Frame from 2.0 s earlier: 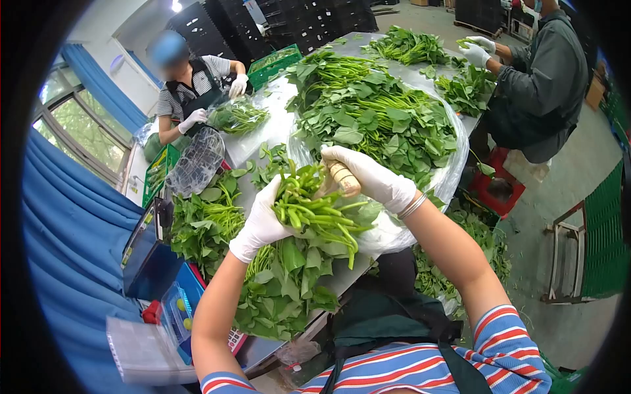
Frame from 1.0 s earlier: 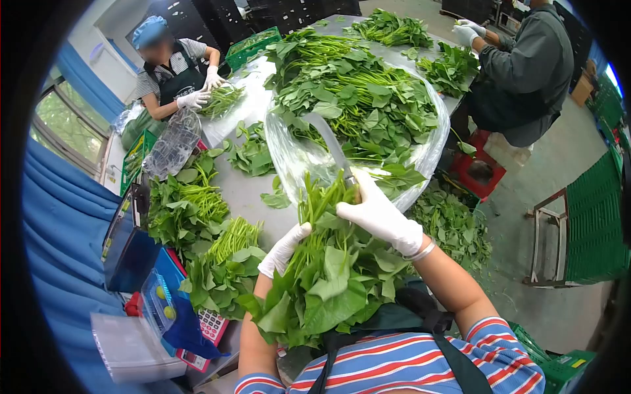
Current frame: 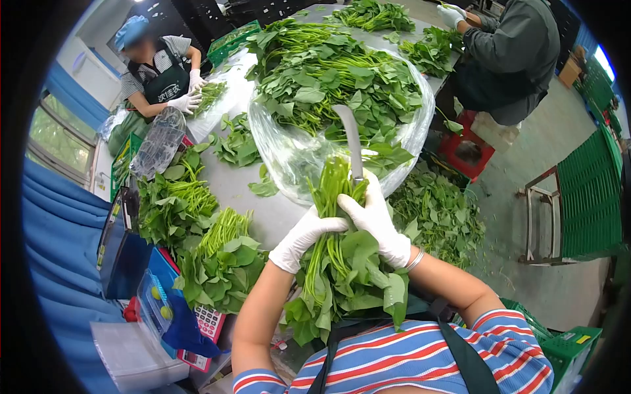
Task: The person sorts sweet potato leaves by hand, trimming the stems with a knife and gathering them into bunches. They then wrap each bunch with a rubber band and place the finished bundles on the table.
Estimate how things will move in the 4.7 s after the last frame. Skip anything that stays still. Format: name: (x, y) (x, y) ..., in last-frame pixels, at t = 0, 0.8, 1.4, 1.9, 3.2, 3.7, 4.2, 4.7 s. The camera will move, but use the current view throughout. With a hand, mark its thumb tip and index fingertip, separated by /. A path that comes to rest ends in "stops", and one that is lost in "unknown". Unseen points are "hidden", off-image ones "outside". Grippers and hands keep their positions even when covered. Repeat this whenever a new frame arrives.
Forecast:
curved knife with wooden handle: (354, 153) (377, 144) (431, 203) (428, 212) (426, 209) (467, 207) (413, 216) (442, 199)
large bunch of sweet potato leaves: (340, 251) (360, 246) (384, 255) (388, 257) (401, 270) (391, 270) (389, 272) (383, 276)
left hand: (345, 222)/(347, 197) (361, 221)/(366, 198) (401, 225)/(404, 204) (414, 233)/(414, 222) (411, 248)/(427, 234) (402, 238)/(419, 225) (395, 240)/(418, 223) (401, 231)/(415, 232)
right hand: (336, 199)/(352, 168) (361, 198)/(361, 157) (455, 227)/(452, 207) (467, 240)/(457, 214) (452, 234)/(454, 222) (474, 229)/(478, 222) (441, 225)/(442, 218) (449, 217)/(451, 210)

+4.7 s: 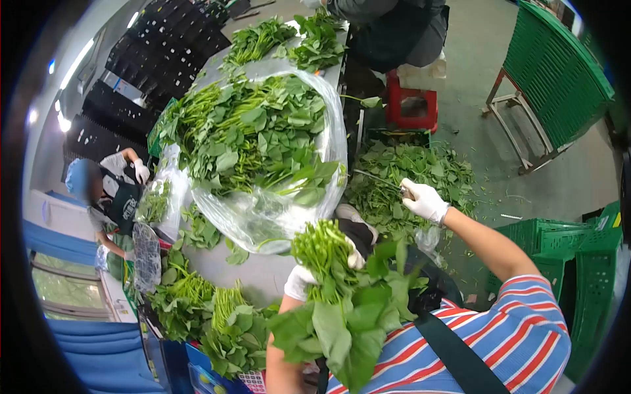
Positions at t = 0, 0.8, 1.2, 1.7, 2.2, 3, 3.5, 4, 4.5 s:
curved knife with wooden handle: (386, 184) (340, 153) (310, 178) (358, 165) (333, 217) (410, 159) (370, 195) (278, 200) (243, 198)
large bunch of sweet potato leaves: (340, 300) (333, 279) (338, 282) (347, 282) (348, 282) (198, 321) (266, 291) (259, 300) (259, 300)
left hand: (326, 261)/(354, 245) (324, 258)/(318, 215) (332, 262)/(326, 217) (341, 260)/(333, 219) (341, 256)/(332, 219) (181, 293)/(188, 291) (248, 266)/(229, 273) (204, 282)/(203, 297) (211, 304)/(213, 311)
right hand: (403, 197)/(402, 189) (348, 194)/(354, 192) (325, 220)/(334, 214) (357, 212)/(357, 207) (372, 225)/(368, 212) (414, 188)/(415, 184) (381, 212)/(382, 206) (285, 226)/(292, 219) (245, 213)/(258, 203)

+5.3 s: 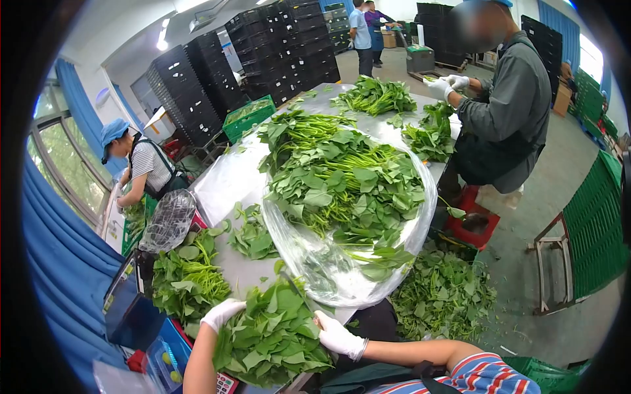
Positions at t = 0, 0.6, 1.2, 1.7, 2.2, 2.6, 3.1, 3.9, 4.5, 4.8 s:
curved knife with wooden handle: (304, 300) (338, 313) (346, 309) (250, 389) (246, 379) stops
large bunch of sweet potato leaves: (274, 330) (291, 305) (281, 307) (281, 307) (281, 307) (280, 305) (275, 310) (256, 321) stops
left hand: (250, 305)/(249, 310) (291, 268)/(287, 256) (304, 382)/(301, 381) outside (337, 377)/(341, 357) (318, 321)/(327, 316) (281, 353)/(297, 346) (231, 372)/(233, 369) (305, 353)/(306, 347) (326, 343)/(324, 337)
right hand: (310, 326)/(312, 320) (331, 339)/(330, 324) (356, 346)/(351, 338) (262, 389)/(253, 379) (248, 259)/(251, 260) (250, 254)/(261, 245) (269, 269)/(296, 260) (313, 303)/(310, 295) (313, 313)/(318, 302) (316, 309)/(320, 302)

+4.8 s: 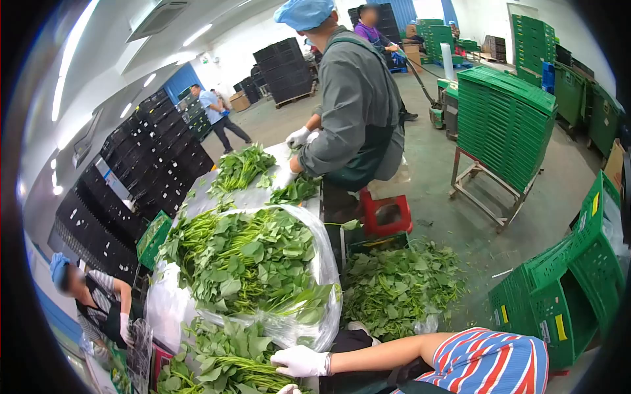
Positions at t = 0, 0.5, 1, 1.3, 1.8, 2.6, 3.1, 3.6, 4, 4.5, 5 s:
sweet potato leaf sprig: hidden hidden (234, 374) (237, 375) (228, 355) (244, 340) (239, 356) (224, 345) (238, 346) (260, 335) (252, 338)
left hand: (297, 392)/(293, 389) (289, 392)/(281, 387) outside/(288, 393) outside/(283, 393) outside/(282, 386) (287, 374)/(284, 370) (261, 387)/(267, 387) (264, 391)/outside (275, 392)/(285, 387) (299, 389)/(292, 382) (283, 386)/(289, 384)
right hand: (279, 371)/(279, 365) (271, 384)/(272, 380) outside/(269, 393) outside/(267, 390) (269, 376)/(259, 363) (280, 374)/(278, 367) (299, 386)/(293, 382) (294, 336)/(286, 339) (270, 379)/(270, 375) (287, 385)/(292, 382) (267, 375)/(278, 375)

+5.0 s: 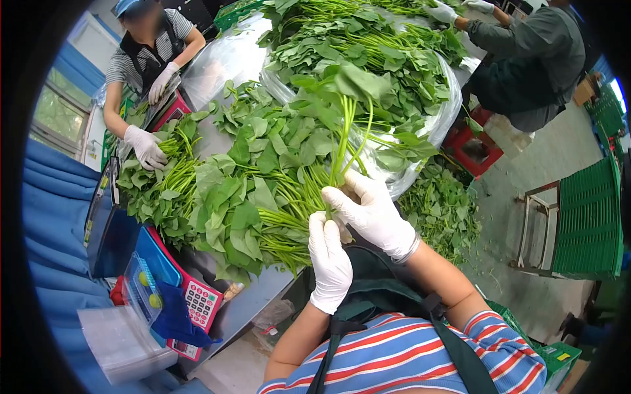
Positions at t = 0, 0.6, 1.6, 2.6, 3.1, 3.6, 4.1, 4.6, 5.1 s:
sweet potato leaf sprig: (350, 133) (337, 147) (375, 140) hidden hidden hidden (368, 131) (357, 137) (361, 141)
left hand: (330, 221)/(337, 223) (331, 221)/(333, 215) (361, 217)/(367, 221) unknown
right hand: (327, 193)/(337, 202) (333, 202)/(343, 210) (380, 185)/(385, 177) unknown

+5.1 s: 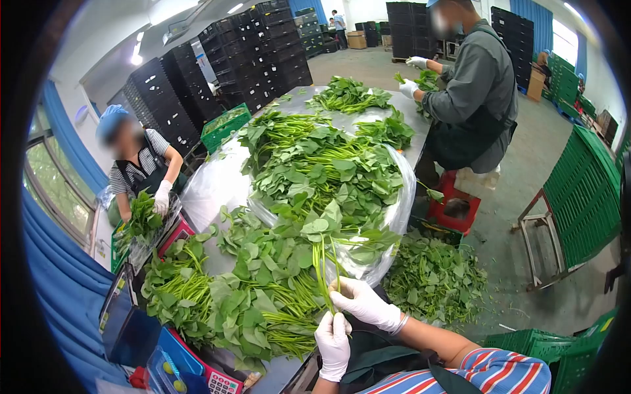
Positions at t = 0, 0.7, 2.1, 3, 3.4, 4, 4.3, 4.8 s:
sweet potato leaf sprig: (323, 251) (327, 250) (318, 257) (307, 261) (306, 262) (316, 254) (319, 256) (314, 264)
left hand: (338, 314)/(347, 324) (338, 314)/(346, 319) (328, 321)/(333, 340) (319, 317)/(326, 336) (315, 322)/(323, 343) (328, 322)/(335, 342) (331, 328)/(337, 346) (338, 321)/(358, 326)
right hand: (330, 296)/(330, 297) (330, 296)/(331, 299) (335, 312)/(326, 315) (370, 270)/(369, 282) (343, 302)/(340, 299) (340, 310)/(340, 308) (353, 287)/(351, 297) (341, 310)/(344, 311)

